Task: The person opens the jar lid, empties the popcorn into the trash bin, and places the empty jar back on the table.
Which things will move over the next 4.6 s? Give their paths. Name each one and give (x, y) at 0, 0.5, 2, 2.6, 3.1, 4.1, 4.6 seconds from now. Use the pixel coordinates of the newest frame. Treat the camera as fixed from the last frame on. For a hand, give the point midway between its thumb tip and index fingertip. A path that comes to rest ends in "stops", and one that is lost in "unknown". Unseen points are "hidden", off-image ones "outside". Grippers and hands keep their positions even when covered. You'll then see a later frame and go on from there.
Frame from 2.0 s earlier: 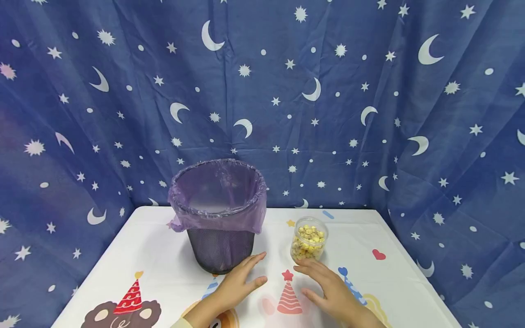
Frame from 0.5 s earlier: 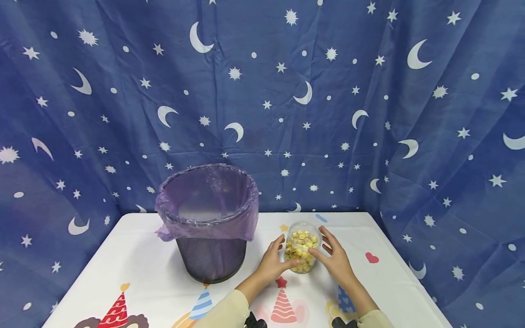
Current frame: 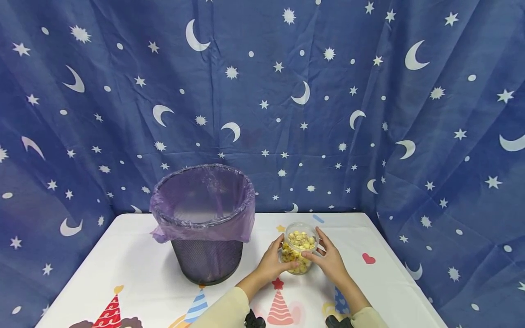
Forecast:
clear plastic popcorn jar: (298, 251) (298, 250) (297, 256) (294, 265) (286, 272) (270, 296) (266, 302)
clear round jar lid: (300, 237) (300, 236) (300, 242) (296, 250) (288, 257) (272, 282) (267, 288)
left hand: (290, 248) (294, 246) (292, 251) (288, 258) (280, 266) (263, 291) (258, 297)
right hand: (308, 239) (307, 238) (307, 242) (304, 249) (297, 256) (281, 279) (277, 286)

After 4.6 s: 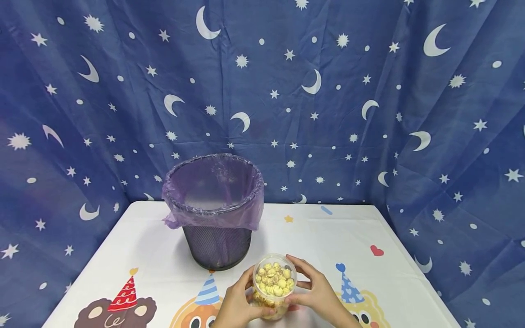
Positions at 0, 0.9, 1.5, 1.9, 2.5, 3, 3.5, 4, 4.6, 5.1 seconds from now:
right hand: (284, 274) (282, 276) (276, 277) (276, 278) (277, 277) (276, 280) (272, 283) (275, 283) stops

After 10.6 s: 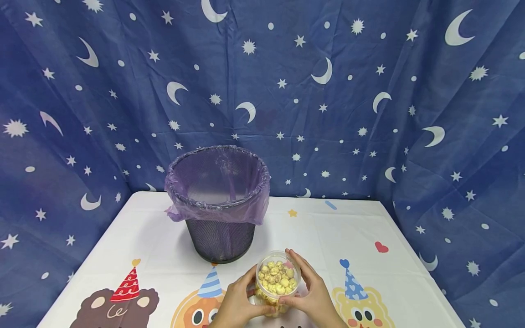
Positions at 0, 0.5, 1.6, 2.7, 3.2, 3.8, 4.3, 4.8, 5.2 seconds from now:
clear round jar lid: (278, 273) (279, 272) (279, 272) (290, 268) (303, 261) (321, 250) (330, 246) (330, 249) (331, 251)
right hand: (283, 272) (283, 272) (285, 271) (296, 267) (306, 258) (326, 247) (334, 242) (335, 245) (333, 248)

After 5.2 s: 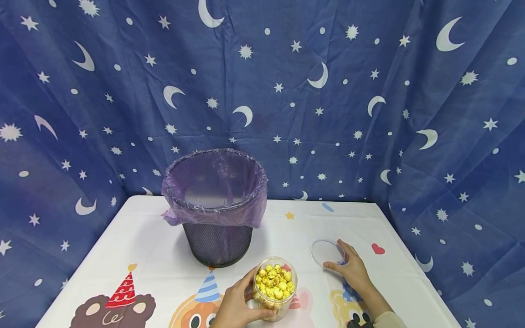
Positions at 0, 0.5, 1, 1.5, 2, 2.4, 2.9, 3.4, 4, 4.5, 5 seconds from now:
right hand: (330, 250) (331, 252) (330, 254) (330, 255) (329, 256) (331, 254) (324, 206) (283, 169) (258, 166) stops

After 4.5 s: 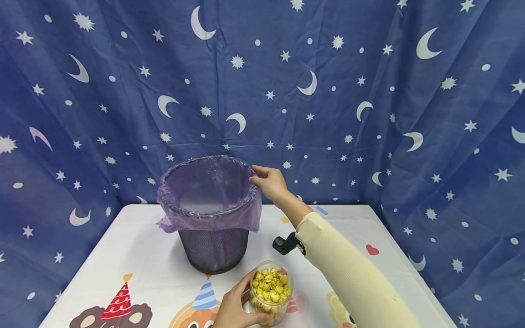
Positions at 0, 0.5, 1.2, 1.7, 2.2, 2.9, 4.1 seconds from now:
clear plastic popcorn jar: (270, 292) (266, 291) (226, 275) (194, 259) (149, 225) (141, 183) (163, 165)
left hand: (263, 290) (258, 288) (217, 274) (184, 259) (139, 224) (133, 181) (160, 164)

